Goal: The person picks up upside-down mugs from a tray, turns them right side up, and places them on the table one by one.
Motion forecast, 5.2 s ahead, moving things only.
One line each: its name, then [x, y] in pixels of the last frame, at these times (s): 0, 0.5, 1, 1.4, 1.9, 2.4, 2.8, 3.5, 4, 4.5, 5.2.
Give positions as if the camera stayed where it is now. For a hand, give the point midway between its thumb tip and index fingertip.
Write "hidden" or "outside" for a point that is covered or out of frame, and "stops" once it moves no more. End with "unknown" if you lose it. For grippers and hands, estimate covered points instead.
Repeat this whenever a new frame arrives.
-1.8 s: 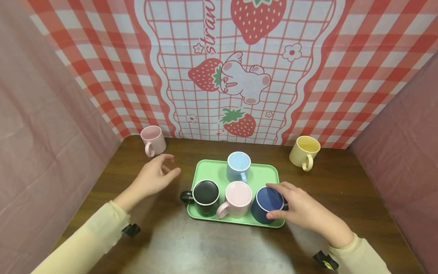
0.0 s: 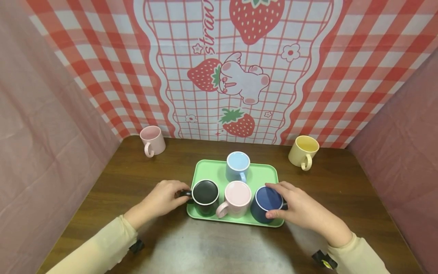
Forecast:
black mug: [206, 197] [206, 197] [205, 197] [205, 197] [206, 196] [203, 196] [203, 195] [205, 182] [202, 165] [205, 155] [207, 145]
left hand: [194, 194] [193, 191] [194, 191] [193, 190] [192, 189] [189, 187] [190, 183] [193, 176] [198, 170] [208, 168] [218, 164]

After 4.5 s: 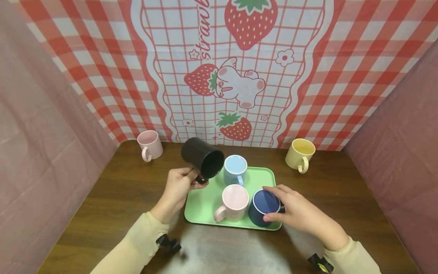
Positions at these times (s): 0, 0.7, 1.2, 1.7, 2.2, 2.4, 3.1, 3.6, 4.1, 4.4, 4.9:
black mug: [203, 158] [204, 148] [205, 146] [208, 147] [210, 148] [209, 148] [210, 148] [210, 147] [213, 144] [216, 144] [233, 136]
left hand: [205, 172] [215, 167] [217, 166] [219, 168] [222, 167] [220, 169] [219, 172] [221, 172] [225, 170] [224, 169] [205, 175]
right hand: [266, 203] [265, 203] [256, 191] [226, 169] [218, 168] [217, 167] [215, 167] [216, 168] [220, 164] [225, 164] [242, 156]

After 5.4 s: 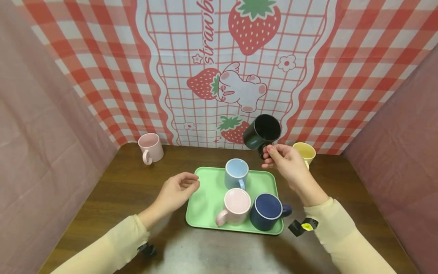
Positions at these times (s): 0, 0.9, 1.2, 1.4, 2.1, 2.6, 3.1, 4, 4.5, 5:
black mug: [262, 132] [272, 149] [272, 151] stops
left hand: [203, 181] [201, 186] [211, 190] [221, 193] [237, 200] [238, 200] [242, 199] stops
right hand: [268, 151] [275, 159] [275, 161] [275, 161] [274, 162] [275, 161] [277, 164] [289, 196] [288, 209] [286, 207]

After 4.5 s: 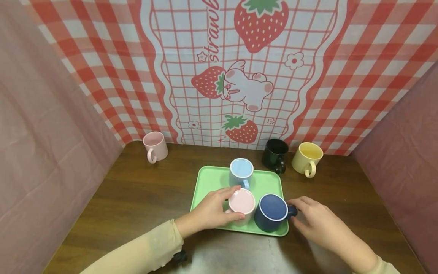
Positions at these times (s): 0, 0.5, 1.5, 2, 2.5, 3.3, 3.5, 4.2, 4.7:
dark blue mug: [271, 212] [271, 212] [272, 212] [282, 195] [283, 172] [275, 149] [273, 149] [263, 152] [262, 152]
right hand: [293, 210] [291, 209] [294, 207] [305, 189] [307, 175] [273, 165] [269, 168] [259, 173] [257, 174]

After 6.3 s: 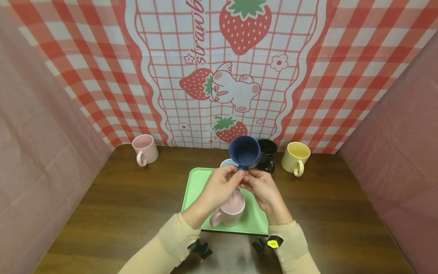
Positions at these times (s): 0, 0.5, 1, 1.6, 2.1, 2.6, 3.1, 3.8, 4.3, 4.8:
dark blue mug: [245, 153] [240, 153] [238, 153] [210, 139] [184, 133] [178, 141] [172, 147] stops
left hand: [249, 174] [245, 174] [241, 172] [215, 158] [188, 149] [181, 152] [176, 156] stops

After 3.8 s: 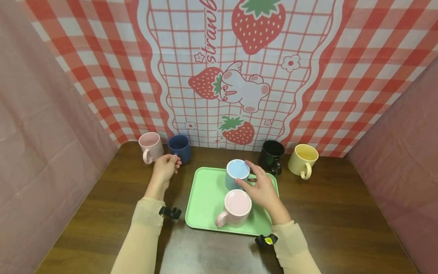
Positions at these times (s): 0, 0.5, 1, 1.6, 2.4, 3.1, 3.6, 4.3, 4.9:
pale pink mug: [237, 209] [237, 209] [237, 209] [237, 209] [237, 209] [237, 209] [237, 209] [237, 204] [231, 201]
left hand: [183, 158] [183, 158] [184, 158] [184, 158] [182, 155] [201, 172] [219, 197] [226, 206] [221, 199]

